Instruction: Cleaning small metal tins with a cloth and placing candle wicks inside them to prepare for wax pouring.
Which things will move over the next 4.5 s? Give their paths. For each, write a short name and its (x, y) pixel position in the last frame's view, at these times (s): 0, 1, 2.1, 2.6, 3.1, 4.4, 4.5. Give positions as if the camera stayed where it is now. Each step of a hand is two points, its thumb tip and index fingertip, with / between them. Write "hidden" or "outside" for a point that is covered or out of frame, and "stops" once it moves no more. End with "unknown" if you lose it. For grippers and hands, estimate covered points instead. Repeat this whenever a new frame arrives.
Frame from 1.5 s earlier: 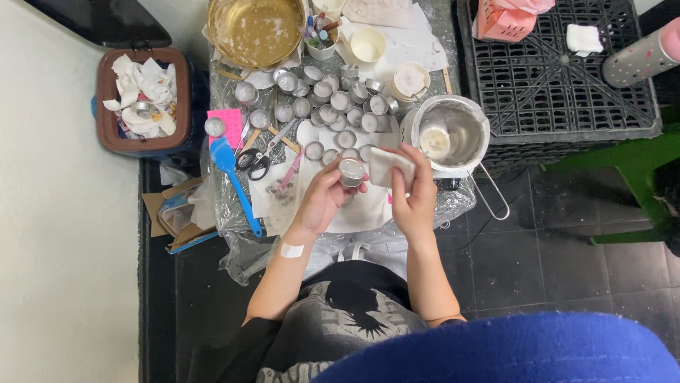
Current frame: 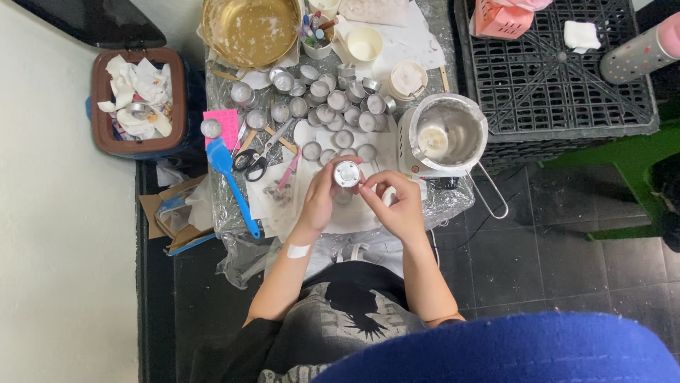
small round metal tin: (346, 174) (347, 182) (338, 175) (338, 174) (338, 175) (356, 189) (356, 189)
folded white cloth: (389, 195) (474, 145) (366, 169) (366, 178) (373, 189) stops
left hand: (328, 163)/(358, 161) (329, 169)/(360, 166) (329, 173)/(338, 165) (327, 179)/(334, 160) (339, 186)/(339, 167) (371, 201)/(360, 177) (371, 200)/(360, 177)
right hand: (363, 192)/(369, 190) (462, 133)/(465, 129) (364, 174)/(372, 156) (379, 179)/(378, 164) (384, 180)/(383, 166) (376, 199)/(379, 193) (377, 199)/(380, 193)

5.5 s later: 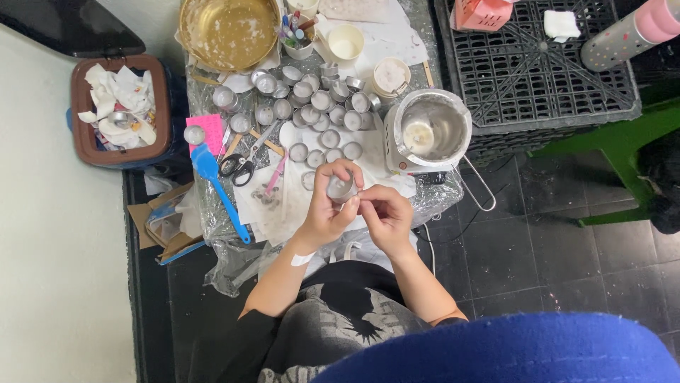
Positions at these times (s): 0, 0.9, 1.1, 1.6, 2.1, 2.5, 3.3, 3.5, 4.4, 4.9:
small round metal tin: (341, 188) (428, 112) (428, 113) (430, 116) (424, 118) (426, 123) (426, 126) (424, 125) (429, 127) (436, 119)
left hand: (358, 199)/(346, 178) (436, 127)/(443, 101) (436, 128)/(442, 101) (435, 133)/(448, 105) (431, 138)/(440, 108) (434, 144)/(443, 118) (433, 148)/(444, 115) (434, 146)/(442, 113) (436, 150)/(447, 115) (442, 139)/(457, 108)
right hand: (361, 200)/(363, 195) (440, 131)/(444, 124) (436, 135)/(439, 128) (440, 140)/(443, 140) (441, 136)/(444, 134) (442, 142)/(443, 138) (441, 143)/(443, 140) (440, 141)/(442, 140) (441, 143)/(443, 142) (454, 132)/(456, 129)

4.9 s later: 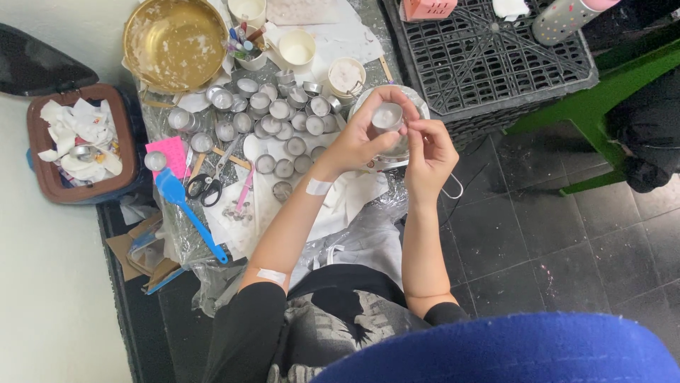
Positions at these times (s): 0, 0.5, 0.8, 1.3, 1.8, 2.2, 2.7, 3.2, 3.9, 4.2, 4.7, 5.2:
small round metal tin: (387, 118) (384, 111) (384, 119) (371, 115) (340, 154) (322, 175) (326, 181) (323, 181) (299, 181) (296, 180) (304, 180) (305, 179)
left hand: (396, 136)/(405, 104) (391, 125)/(404, 82) (392, 136)/(401, 89) (388, 128)/(385, 92) (358, 155)/(343, 125) (335, 183)/(321, 146) (340, 193)/(330, 163) (322, 188)/(319, 184) (299, 184)/(293, 180) (296, 184)/(292, 179) (307, 188)/(301, 185) (307, 186)/(302, 182)
right hand: (409, 127)/(411, 124) (414, 131)/(416, 126) (399, 141)/(402, 137) (417, 131)/(417, 123) (375, 149)/(371, 142) (338, 179)/(336, 164) (336, 179)/(336, 175) (334, 183)/(336, 178) (403, 128)/(401, 122) (330, 173)/(329, 164) (314, 185)/(311, 179) (315, 184)/(317, 178)

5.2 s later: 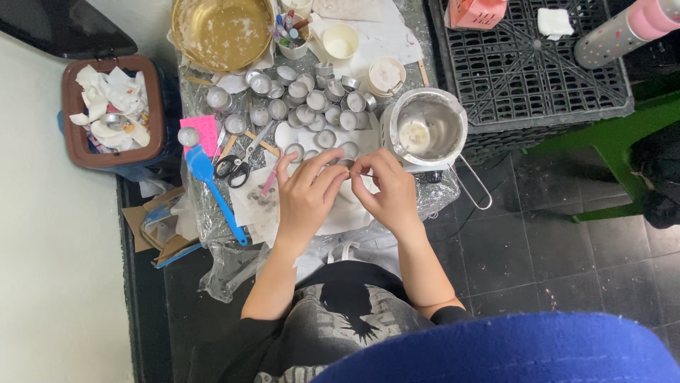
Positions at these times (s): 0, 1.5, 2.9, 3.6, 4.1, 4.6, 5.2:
small round metal tin: (344, 168) (339, 172) (341, 185) (341, 184) (355, 167) (413, 143) (433, 120)
left hand: (344, 176)/(341, 171) (331, 173)/(332, 168) (327, 171)/(346, 174) (329, 173)/(346, 176) (341, 145)/(364, 148) (403, 103)/(429, 146) (439, 93)/(444, 124)
right hand: (353, 174)/(357, 169) (339, 197)/(347, 160) (360, 181)/(356, 176) (359, 181)/(359, 178) (391, 174)/(391, 169) (433, 155)/(436, 151) (445, 134)/(447, 131)

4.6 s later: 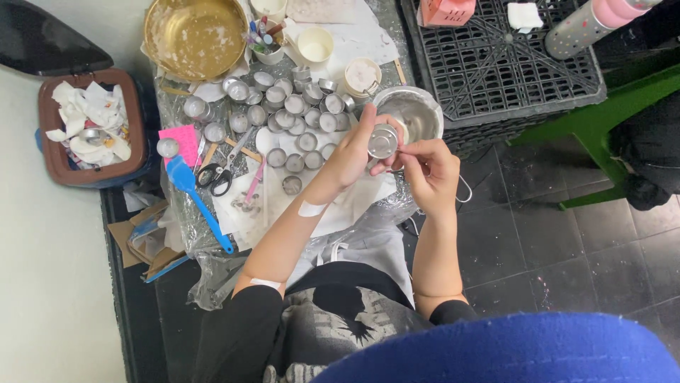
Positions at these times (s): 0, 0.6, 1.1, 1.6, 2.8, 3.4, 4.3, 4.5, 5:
small round metal tin: (381, 143) (400, 118) (393, 109) (284, 170) hidden hidden (292, 183) (292, 183) hidden
folded white cloth: hidden (338, 183) (338, 183) (338, 183) (338, 183) (359, 179) (359, 185) (354, 182) (339, 174)
small round metal tin: (291, 185) (291, 185) (291, 185) (291, 185) (307, 185) (329, 174) (307, 193) stops
left hand: (368, 104)/(398, 144) (404, 92)/(413, 121) (390, 81)/(405, 111) (304, 168)/(293, 159) (325, 193)/(313, 164) (340, 194)/(328, 159) (372, 149)/(367, 142) (384, 143)/(390, 124) (314, 208)/(308, 182)
right hand: (404, 153)/(407, 148) (415, 131)/(416, 129) (430, 120)/(431, 116) (430, 113)/(434, 107) (343, 190)/(344, 183) (376, 192)/(381, 186) (362, 190)/(367, 180) (358, 190)/(365, 181) (344, 189)/(353, 180)

